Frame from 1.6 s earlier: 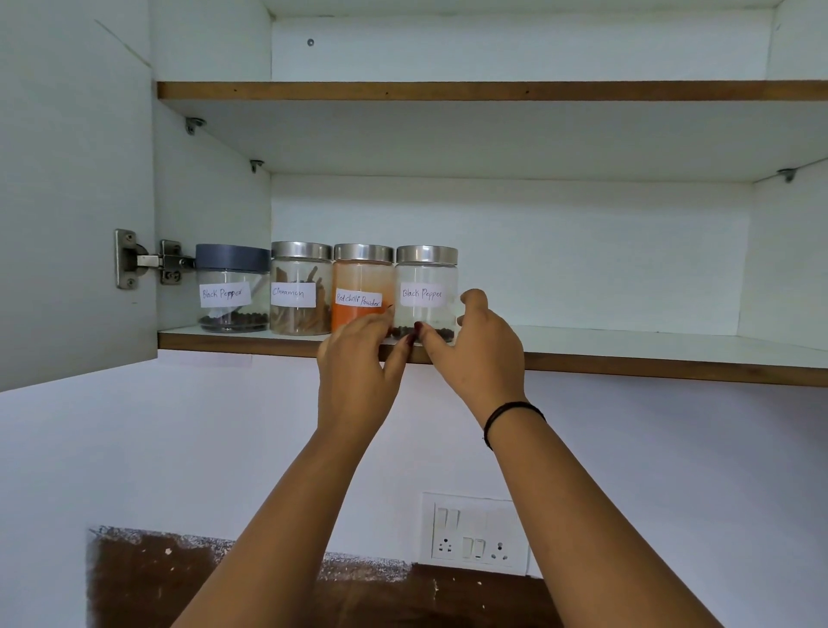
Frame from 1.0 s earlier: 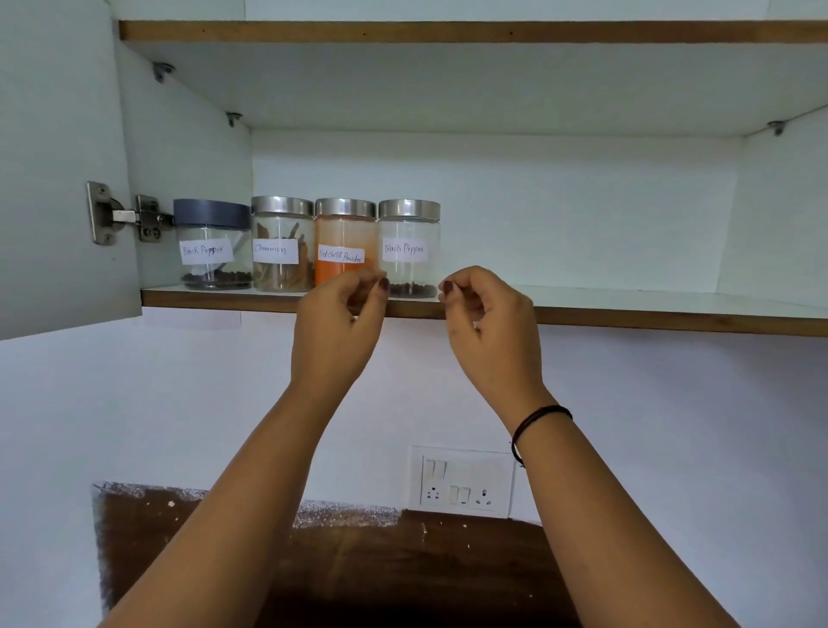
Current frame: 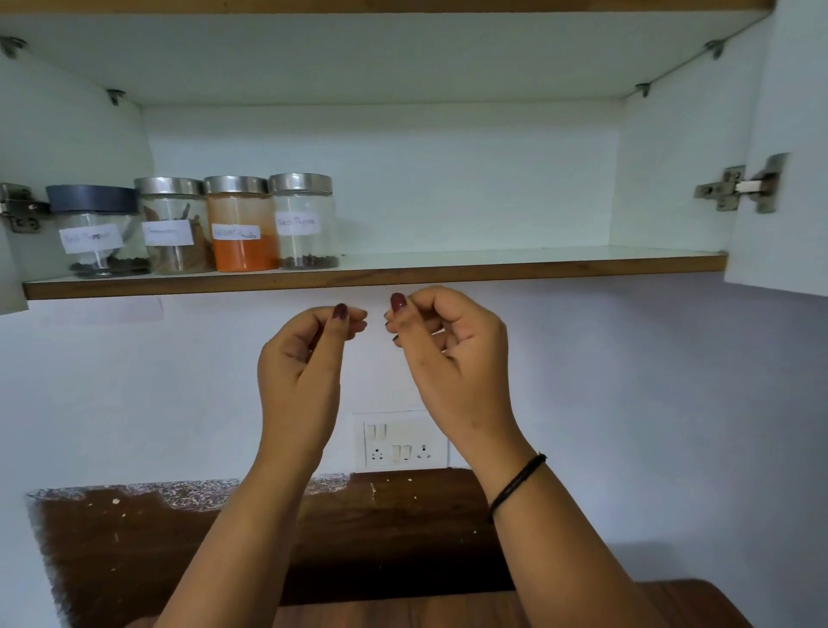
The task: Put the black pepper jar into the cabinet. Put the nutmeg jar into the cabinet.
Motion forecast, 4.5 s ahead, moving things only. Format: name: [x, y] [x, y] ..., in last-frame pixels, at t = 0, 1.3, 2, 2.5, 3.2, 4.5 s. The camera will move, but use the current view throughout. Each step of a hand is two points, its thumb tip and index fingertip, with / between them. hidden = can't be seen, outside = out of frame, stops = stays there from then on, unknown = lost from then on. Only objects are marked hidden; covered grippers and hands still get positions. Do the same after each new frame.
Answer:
cinnamon-labelled jar with silver lid: hidden outside outside outside outside [315, 587]
left hand: [335, 308]/[359, 307] [347, 551]/[366, 543] outside outside outside [301, 550]/[321, 528]
right hand: [404, 298]/[391, 308] [419, 545]/[410, 541] outside outside outside [339, 624]/[357, 555]

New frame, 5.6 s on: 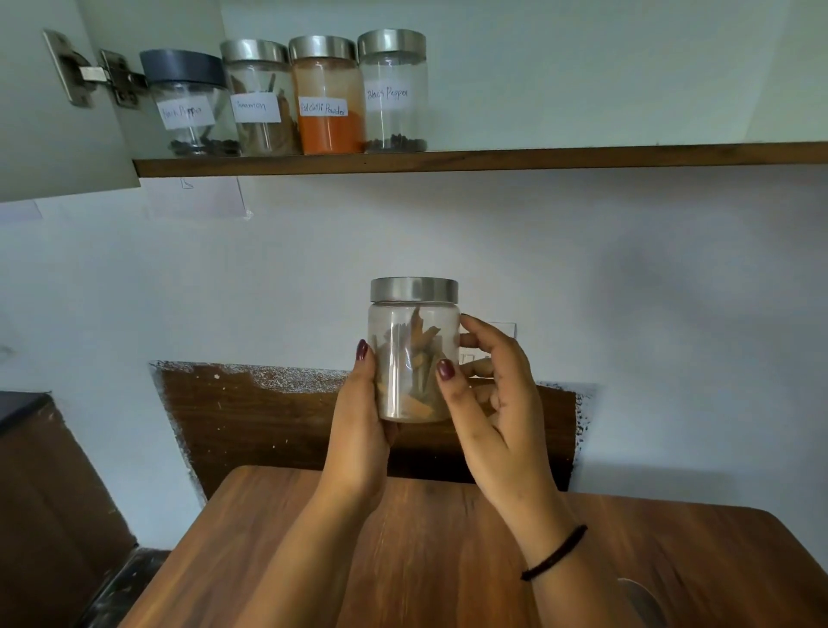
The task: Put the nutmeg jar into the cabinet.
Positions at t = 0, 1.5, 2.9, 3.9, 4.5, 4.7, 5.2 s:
cinnamon-labelled jar with silver lid: [414, 350] [431, 333] [474, 307] [518, 142] [504, 66] [494, 65] [474, 78]
left hand: [372, 346]/[428, 335] [399, 336]/[435, 330] [445, 339]/[453, 317] [492, 198]/[467, 163] [480, 121]/[449, 80] [475, 113]/[446, 74] [466, 118]/[436, 90]
right hand: [445, 367]/[459, 318] [457, 356]/[472, 311] [495, 355]/[510, 296] [509, 210]/[548, 139] [498, 126]/[538, 56] [494, 121]/[539, 48] [475, 122]/[516, 54]

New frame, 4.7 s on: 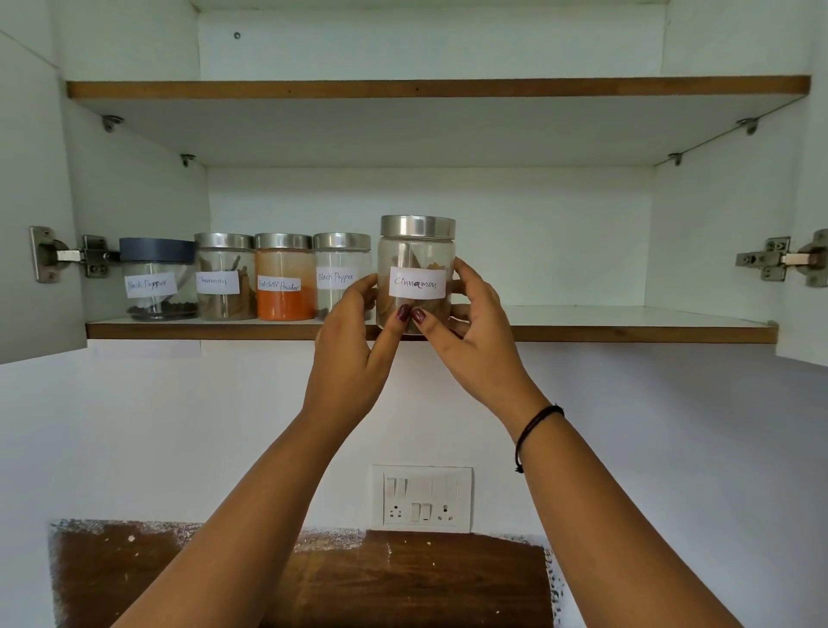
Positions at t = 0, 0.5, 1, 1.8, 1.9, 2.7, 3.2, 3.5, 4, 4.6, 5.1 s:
left hand: [401, 307]/[379, 273] [397, 305]/[375, 279] [391, 303]/[375, 278] [383, 309]/[369, 282] [383, 309]/[370, 282] [376, 312]/[373, 291] [382, 311]/[379, 292] [385, 316]/[393, 304] [416, 398]/[428, 388] [433, 595]/[443, 579] outside
right hand: [418, 312]/[453, 258] [405, 307]/[439, 256] [408, 307]/[436, 263] [411, 315]/[433, 281] [411, 313]/[432, 287] [400, 304]/[429, 299] [426, 305]/[424, 309] [424, 310]/[426, 316] [452, 404]/[449, 411] [476, 599]/[473, 603] outside

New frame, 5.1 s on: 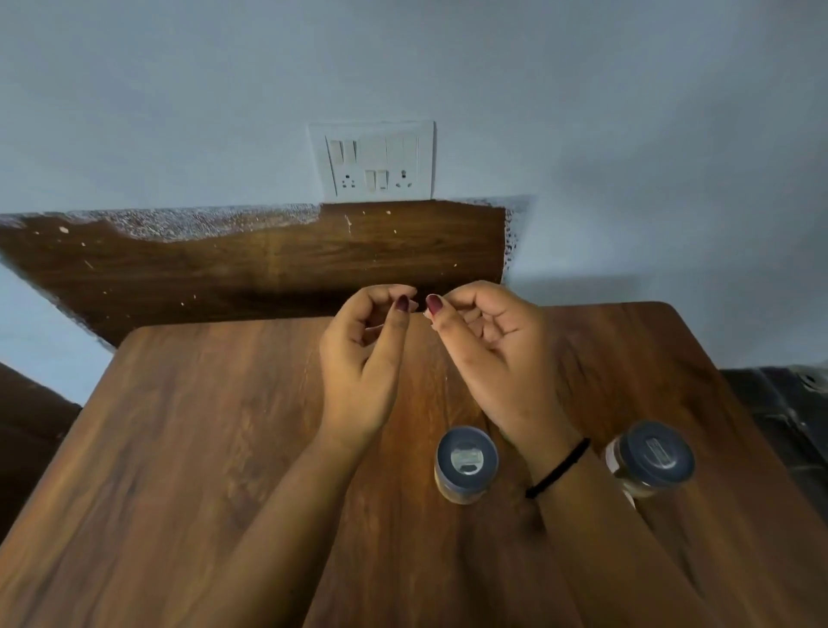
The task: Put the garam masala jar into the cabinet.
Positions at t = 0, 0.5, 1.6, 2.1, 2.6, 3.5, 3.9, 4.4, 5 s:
garam masala jar with grey lid: [464, 465] [464, 465] [459, 461] [400, 388] [298, 279] [194, 29] [156, 6] outside outside
left hand: [397, 302]/[408, 290] [435, 409]/[441, 399] [480, 489]/[442, 448] [396, 388]/[385, 359] [288, 259]/[317, 252] [158, 101]/[296, 120] [124, 80]/[257, 86] [168, 79]/[208, 66] [130, 86]/[266, 98]
right hand: [434, 302]/[432, 308] [464, 394]/[461, 390] [483, 442]/[488, 421] [452, 406]/[447, 372] [384, 282]/[356, 260] [329, 75]/[304, 93] [334, 92]/[316, 44] [141, 92]/outside [239, 76]/[296, 66]

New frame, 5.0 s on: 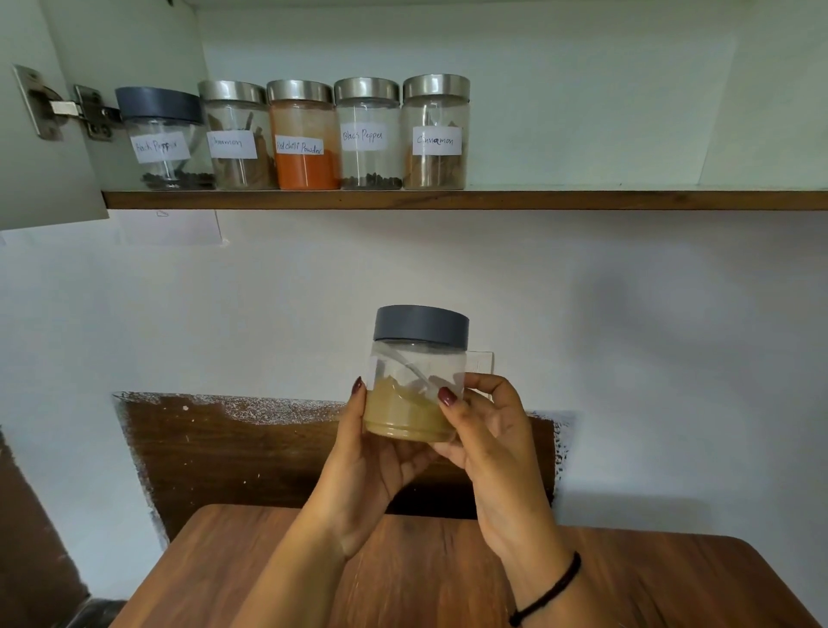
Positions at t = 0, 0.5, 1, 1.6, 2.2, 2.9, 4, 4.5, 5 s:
garam masala jar with grey lid: [415, 373] [410, 367] [435, 365] [479, 339] [528, 252] [526, 140] [509, 140] stops
left hand: [363, 380]/[420, 377] [374, 379]/[411, 376] [408, 386]/[416, 368] [471, 382]/[450, 324] [517, 282]/[488, 234] [513, 163]/[499, 129] [501, 162]/[486, 155] [499, 167]/[486, 160] [497, 173]/[484, 175]
right hand: [440, 398]/[451, 376] [458, 384]/[464, 363] [441, 405]/[473, 357] [512, 390]/[523, 345] [551, 306]/[576, 247] [537, 173]/[561, 133] [525, 170]/[549, 161] [527, 166]/[553, 148] [524, 163]/[551, 147]

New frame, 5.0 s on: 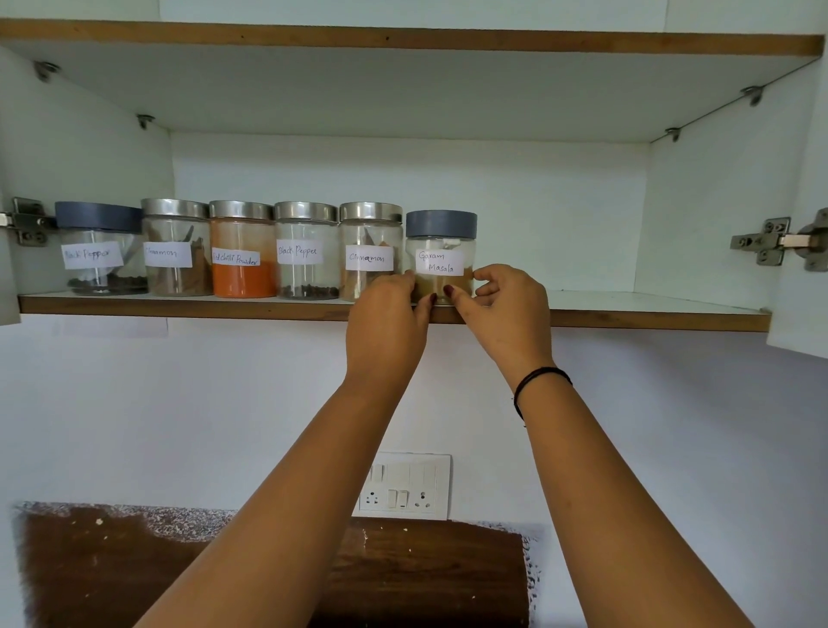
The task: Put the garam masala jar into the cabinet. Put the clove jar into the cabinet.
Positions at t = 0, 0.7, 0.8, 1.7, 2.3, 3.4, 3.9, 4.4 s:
garam masala jar with grey lid: [440, 255] [438, 256] [437, 257] [435, 274] [435, 274] hidden hidden hidden
left hand: [426, 288]/[415, 289] [429, 290]/[420, 282] [425, 286]/[420, 276] [445, 386]/[466, 379] [503, 547]/[523, 545] outside outside outside
right hand: [450, 280]/[479, 265] [443, 280]/[472, 285] [447, 277]/[470, 286] [515, 376]/[510, 379] [577, 559]/[568, 563] outside outside outside

